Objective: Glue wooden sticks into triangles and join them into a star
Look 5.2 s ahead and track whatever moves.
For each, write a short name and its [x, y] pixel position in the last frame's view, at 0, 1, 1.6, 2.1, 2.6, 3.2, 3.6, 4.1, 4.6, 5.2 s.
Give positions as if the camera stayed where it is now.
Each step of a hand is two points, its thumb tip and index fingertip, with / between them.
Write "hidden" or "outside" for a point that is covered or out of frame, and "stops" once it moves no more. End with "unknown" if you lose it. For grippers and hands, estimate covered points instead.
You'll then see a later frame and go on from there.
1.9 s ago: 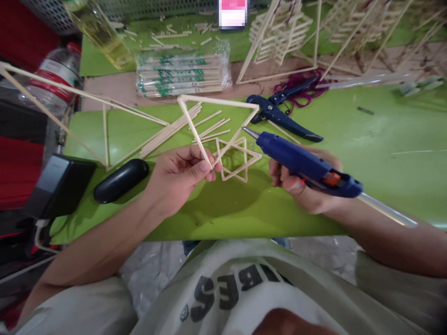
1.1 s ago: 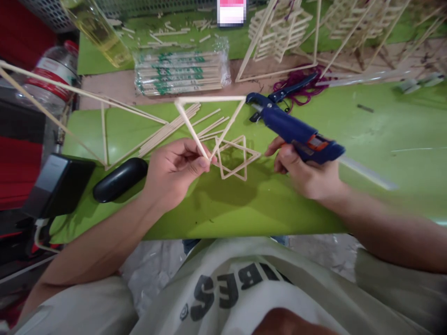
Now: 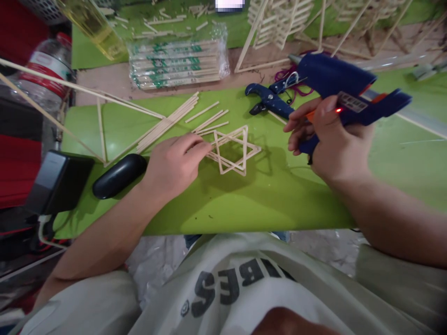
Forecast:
blue hot glue gun: [342, 88] [276, 168] [276, 170] [276, 170] [279, 135] [342, 94] [332, 95] [324, 100] [326, 100] [321, 104]
small wooden stick triangle: [233, 150] [208, 109] [211, 112] [211, 112] [210, 114] [235, 146] [233, 151] stops
left hand: [204, 152]/[211, 153] [210, 152]/[206, 150] [214, 154]/[208, 153] [214, 154]/[208, 153] [208, 146]/[204, 147] [198, 149]/[210, 150] [200, 155]/[209, 154] stops
right hand: [317, 97]/[294, 120] [253, 204]/[267, 178] [252, 198]/[267, 182] [256, 192]/[270, 182] [265, 143]/[271, 150] [317, 99]/[295, 124] [311, 101]/[291, 124] [303, 105]/[286, 128] [306, 111]/[284, 129] [303, 119]/[283, 127]

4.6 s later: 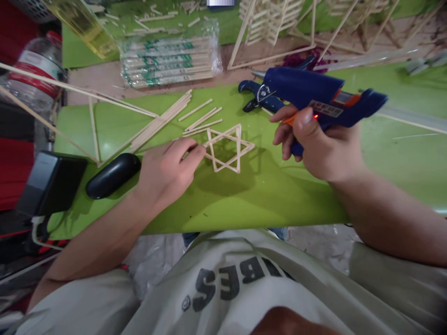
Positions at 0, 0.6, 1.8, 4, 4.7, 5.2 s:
blue hot glue gun: [314, 95] [310, 99] [298, 132] hidden hidden [293, 164]
small wooden stick triangle: [228, 148] [227, 148] [209, 122] [222, 138] stops
left hand: [195, 155]/[204, 155] [196, 154]/[204, 155] [210, 159]/[203, 157] [218, 168]/[212, 169] stops
right hand: [294, 107]/[276, 126] [292, 114]/[275, 124] [281, 165]/[275, 164] unknown

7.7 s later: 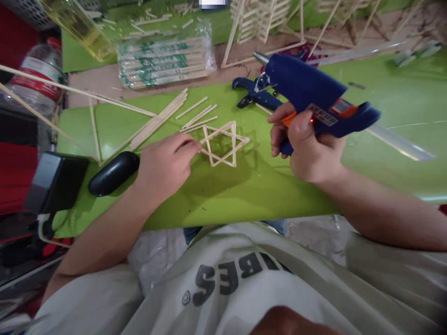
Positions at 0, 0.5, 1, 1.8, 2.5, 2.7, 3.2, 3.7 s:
blue hot glue gun: [313, 94] [332, 98] [259, 171] [261, 166] [260, 166] [260, 164] [271, 158] hidden
small wooden stick triangle: [223, 143] [194, 105] [203, 106] [206, 111] [206, 114] [205, 113] [211, 115] [218, 121]
left hand: [190, 148]/[201, 151] [196, 140]/[192, 139] [208, 148]/[202, 149] [211, 156]/[205, 153] [209, 159]/[205, 154] [210, 157]/[204, 154] [214, 155]/[207, 153] [219, 158]/[210, 157]
right hand: [295, 115]/[273, 127] [300, 139]/[274, 139] [242, 199]/[241, 184] [242, 198]/[256, 190] [241, 196]/[262, 189] [240, 193]/[260, 188] [252, 185]/[243, 174] unknown

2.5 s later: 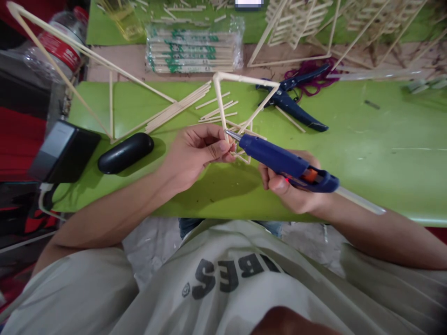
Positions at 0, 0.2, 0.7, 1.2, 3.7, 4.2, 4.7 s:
blue hot glue gun: [283, 162] [282, 161] [295, 156] hidden hidden [371, 127] hidden
small wooden stick triangle: [241, 102] [239, 102] [243, 106] [247, 113] [242, 140] stops
left hand: [238, 147]/[227, 144] [238, 146]/[226, 144] [240, 145]/[228, 144] [243, 149]/[230, 148] [213, 144]/[218, 149] stops
right hand: [263, 187]/[278, 186] [261, 186]/[275, 185] [273, 179]/[262, 169] unknown

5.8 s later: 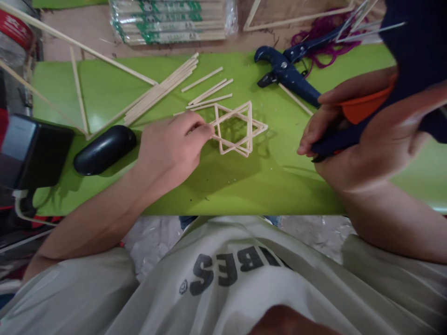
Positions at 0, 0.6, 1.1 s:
blue hot glue gun: [412, 79] [422, 62] [300, 146]
small wooden stick triangle: [237, 128] [239, 117] [229, 75]
left hand: [203, 133]/[211, 138] [213, 130]/[216, 129] [221, 129]/[222, 125]

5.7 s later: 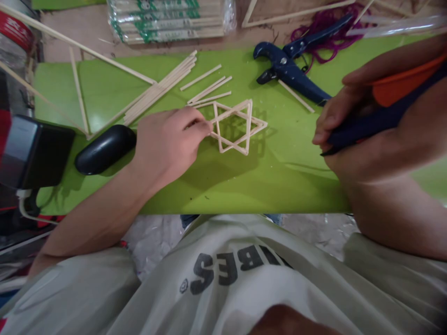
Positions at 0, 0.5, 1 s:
blue hot glue gun: hidden [406, 102] [361, 68]
left hand: [204, 129]/[209, 134] [208, 136]/[211, 138] [210, 132]/[216, 120]

